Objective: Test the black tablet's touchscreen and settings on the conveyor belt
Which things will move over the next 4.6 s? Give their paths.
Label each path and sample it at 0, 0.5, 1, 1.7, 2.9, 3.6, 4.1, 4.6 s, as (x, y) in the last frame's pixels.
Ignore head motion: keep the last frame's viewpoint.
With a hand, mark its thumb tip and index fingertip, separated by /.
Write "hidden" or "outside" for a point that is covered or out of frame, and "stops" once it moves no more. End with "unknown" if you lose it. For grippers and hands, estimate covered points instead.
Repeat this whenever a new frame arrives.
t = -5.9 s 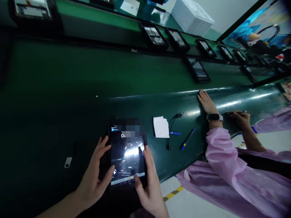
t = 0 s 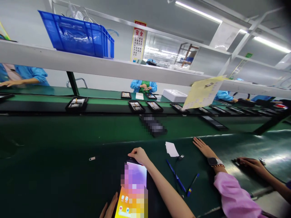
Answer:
black tablet: hidden (135, 196) (134, 196) (132, 199) (131, 204) (133, 208) (136, 211) (136, 211)
clear protective screen film: hidden hidden hidden hidden (130, 200) (145, 160) stops
short black cable with silver USB drive: (94, 158) (94, 158) (91, 176) stops
right hand: (128, 154)/(131, 157) (128, 155)/(132, 159) (159, 181)/(156, 181) outside outside (155, 147)/(155, 149) (153, 148)/(154, 150) (152, 148)/(153, 150)

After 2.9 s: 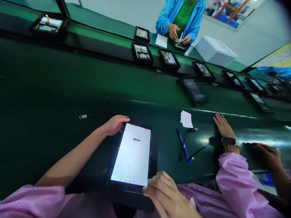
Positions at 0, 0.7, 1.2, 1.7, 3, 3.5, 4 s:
black tablet: (132, 156) (135, 161) (137, 166) (138, 166) (136, 160) (134, 162) (134, 162)
clear protective screen film: (132, 156) (151, 123) (151, 124) (150, 124) (153, 122) (154, 120) (156, 117)
right hand: (147, 192)/(143, 189) (169, 112)/(167, 114) (166, 113)/(165, 115) (165, 113)/(164, 115) (167, 110)/(165, 111) (171, 102)/(170, 104) (177, 94)/(175, 96)

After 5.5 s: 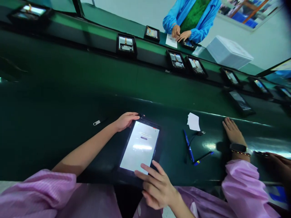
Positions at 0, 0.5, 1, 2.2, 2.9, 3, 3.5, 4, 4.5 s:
short black cable with silver USB drive: (98, 122) (93, 122) (105, 117) (168, 126) stops
left hand: (140, 117)/(143, 117) (131, 172)/(121, 144) (132, 171)/(123, 150) (133, 122)/(127, 127) (131, 119)/(126, 126) (131, 120)/(125, 127) (130, 121)/(123, 129) (126, 114)/(126, 124) (126, 114)/(126, 124)
right hand: (146, 190)/(144, 189) (133, 116)/(135, 115) (137, 105)/(138, 110) (139, 150)/(160, 137) (157, 151)/(165, 140) (156, 150)/(164, 139) (151, 149)/(158, 136) (145, 161)/(142, 161) (145, 162)/(143, 162)

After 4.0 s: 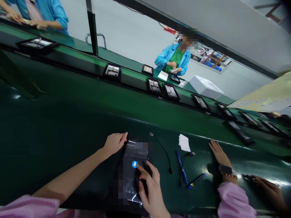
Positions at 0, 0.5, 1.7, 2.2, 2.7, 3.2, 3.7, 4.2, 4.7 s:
right hand: (142, 183)/(140, 182) (142, 184)/(140, 184) (146, 181)/(143, 180) (138, 204)/(137, 206) (142, 205)/(141, 207) (155, 182)/(157, 173) (141, 186)/(157, 168) (138, 188)/(156, 168) (136, 188)/(155, 167)

